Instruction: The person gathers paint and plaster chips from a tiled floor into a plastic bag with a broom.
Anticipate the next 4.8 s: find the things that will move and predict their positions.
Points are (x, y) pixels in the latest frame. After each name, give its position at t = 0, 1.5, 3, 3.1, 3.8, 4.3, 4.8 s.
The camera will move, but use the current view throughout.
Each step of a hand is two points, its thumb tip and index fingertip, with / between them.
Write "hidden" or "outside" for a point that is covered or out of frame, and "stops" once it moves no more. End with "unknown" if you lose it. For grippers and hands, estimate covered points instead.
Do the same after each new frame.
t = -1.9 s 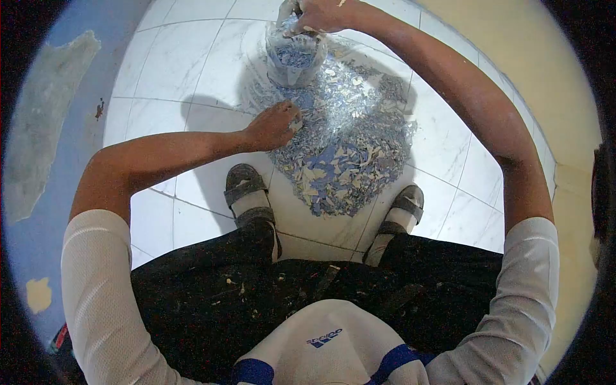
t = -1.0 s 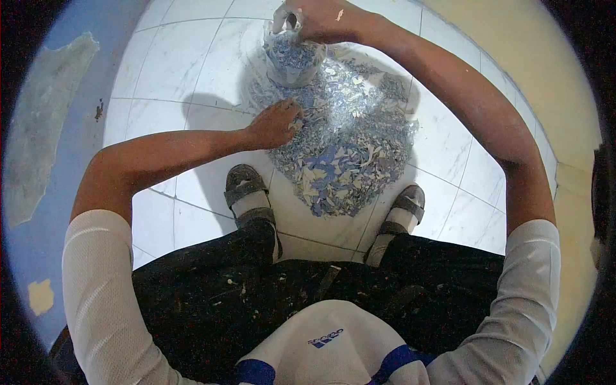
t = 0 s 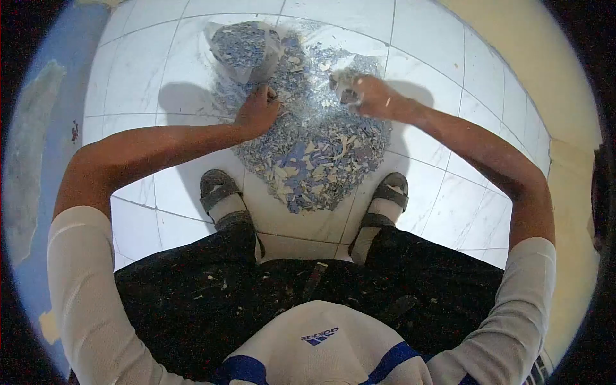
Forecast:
left hand: (279, 104)/(270, 97) (282, 109)/(278, 106) (250, 92)/(241, 101) (247, 93)/(239, 102) (251, 97)/(244, 100) (197, 51)/(198, 59) (210, 27)/(204, 44)
right hand: (349, 104)/(338, 84) (308, 115)/(302, 109) (232, 32)/(219, 15) (233, 34)/(220, 16) (245, 31)/(227, 21) (266, 27)/(288, 9) (264, 26)/(269, 16)

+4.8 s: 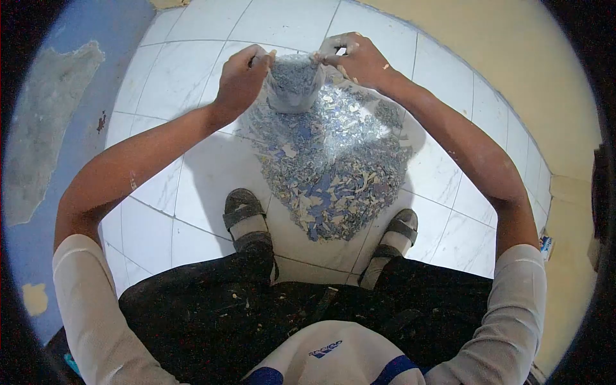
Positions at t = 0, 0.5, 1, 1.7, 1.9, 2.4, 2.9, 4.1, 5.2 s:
left hand: (276, 56)/(266, 70) (278, 56)/(266, 65) (290, 113)/(283, 55) (291, 106)/(285, 58) (290, 106)/(285, 55) (275, 105)/(267, 51) (286, 132)/(274, 74) (263, 136)/(253, 101) (297, 167)/(306, 137)
right hand: (318, 66)/(322, 57) (319, 67)/(327, 49) (312, 105)/(312, 59) (309, 106)/(304, 65) (311, 104)/(309, 61) (323, 100)/(325, 55) (325, 106)/(331, 64) (341, 113)/(341, 85) (347, 140)/(330, 125)

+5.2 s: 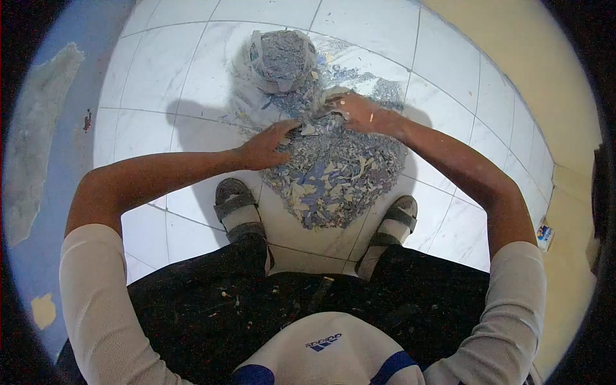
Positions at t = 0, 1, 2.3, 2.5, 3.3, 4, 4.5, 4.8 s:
left hand: (288, 155)/(296, 122) (305, 132)/(299, 126) (306, 166)/(316, 141) (311, 180)/(323, 160) (318, 131)/(310, 128) (319, 132)/(314, 133) (319, 144)/(314, 138) (313, 143)/(307, 138)
right hand: (342, 123)/(324, 107) (335, 114)/(330, 102) (325, 116)/(322, 105) (332, 120)/(325, 98) (333, 149)/(327, 141) (323, 135)/(324, 118) (326, 135)/(319, 128) (325, 131)/(318, 127)

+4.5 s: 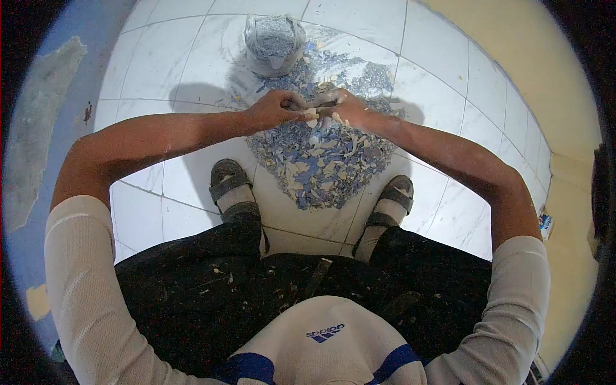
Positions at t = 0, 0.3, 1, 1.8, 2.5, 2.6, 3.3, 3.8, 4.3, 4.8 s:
left hand: (310, 117)/(306, 113) (305, 116)/(299, 113) (303, 101)/(303, 105) (304, 102)/(303, 104) (304, 92)/(303, 95) (305, 94)/(305, 97) (303, 96)/(306, 102) (300, 94)/(305, 101) (308, 83)/(310, 93) (313, 81)/(313, 92)
right hand: (318, 115)/(311, 108) (316, 107)/(309, 105) (315, 107)/(311, 96) (316, 104)/(311, 97) (319, 95)/(315, 88) (318, 95)/(314, 90) (318, 96)/(319, 91) (314, 98)/(314, 87) (317, 86)/(318, 78) (324, 87)/(321, 81)

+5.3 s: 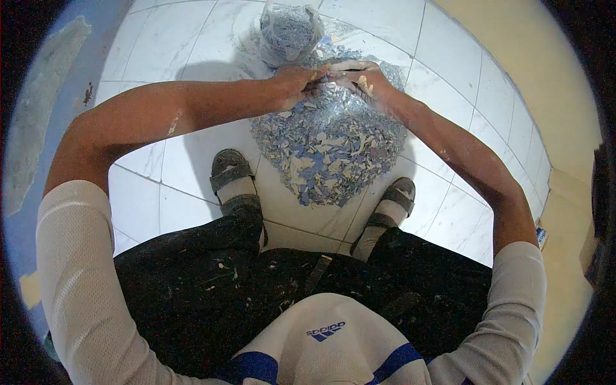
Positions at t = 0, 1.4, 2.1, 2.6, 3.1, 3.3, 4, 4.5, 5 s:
left hand: (327, 69)/(324, 79) (327, 77)/(326, 87) (298, 23)/(293, 38) (281, 21)/(270, 34) (278, 106)/(261, 86) (284, 114)/(264, 87) (317, 104)/(291, 84) (308, 100)/(294, 99) (293, 89)/(286, 92)
right hand: (338, 74)/(331, 69) (335, 84)/(329, 81) (316, 33)/(313, 21) (327, 10)/outside (403, 90)/(404, 65) (406, 94)/(406, 71) (391, 80)/(388, 71) (355, 27)/(353, 14) (297, 3)/outside

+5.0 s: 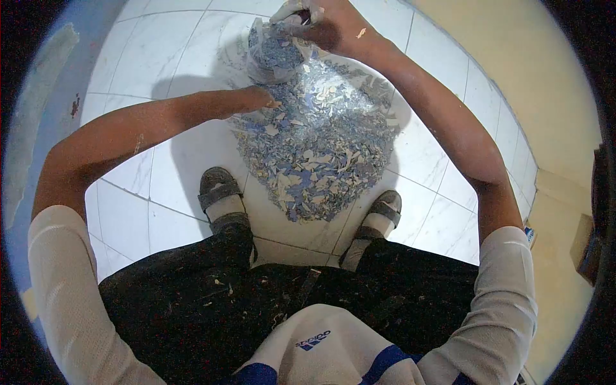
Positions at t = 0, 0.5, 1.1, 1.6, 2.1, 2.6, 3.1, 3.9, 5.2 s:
left hand: (280, 107)/(272, 109) (274, 107)/(270, 112) (266, 123)/(248, 91) (271, 117)/(251, 81) (285, 125)/(282, 97) (297, 109)/(292, 85) (307, 118)/(310, 102) (302, 120)/(306, 105) (287, 109)/(292, 101)
right hand: (287, 23)/(285, 18) (279, 21)/(281, 12) (371, 82)/(370, 64) (363, 99)/(361, 78) (341, 115)/(330, 98) (328, 87)/(323, 65) (328, 118)/(317, 93) (328, 139)/(311, 110) (336, 128)/(330, 114)

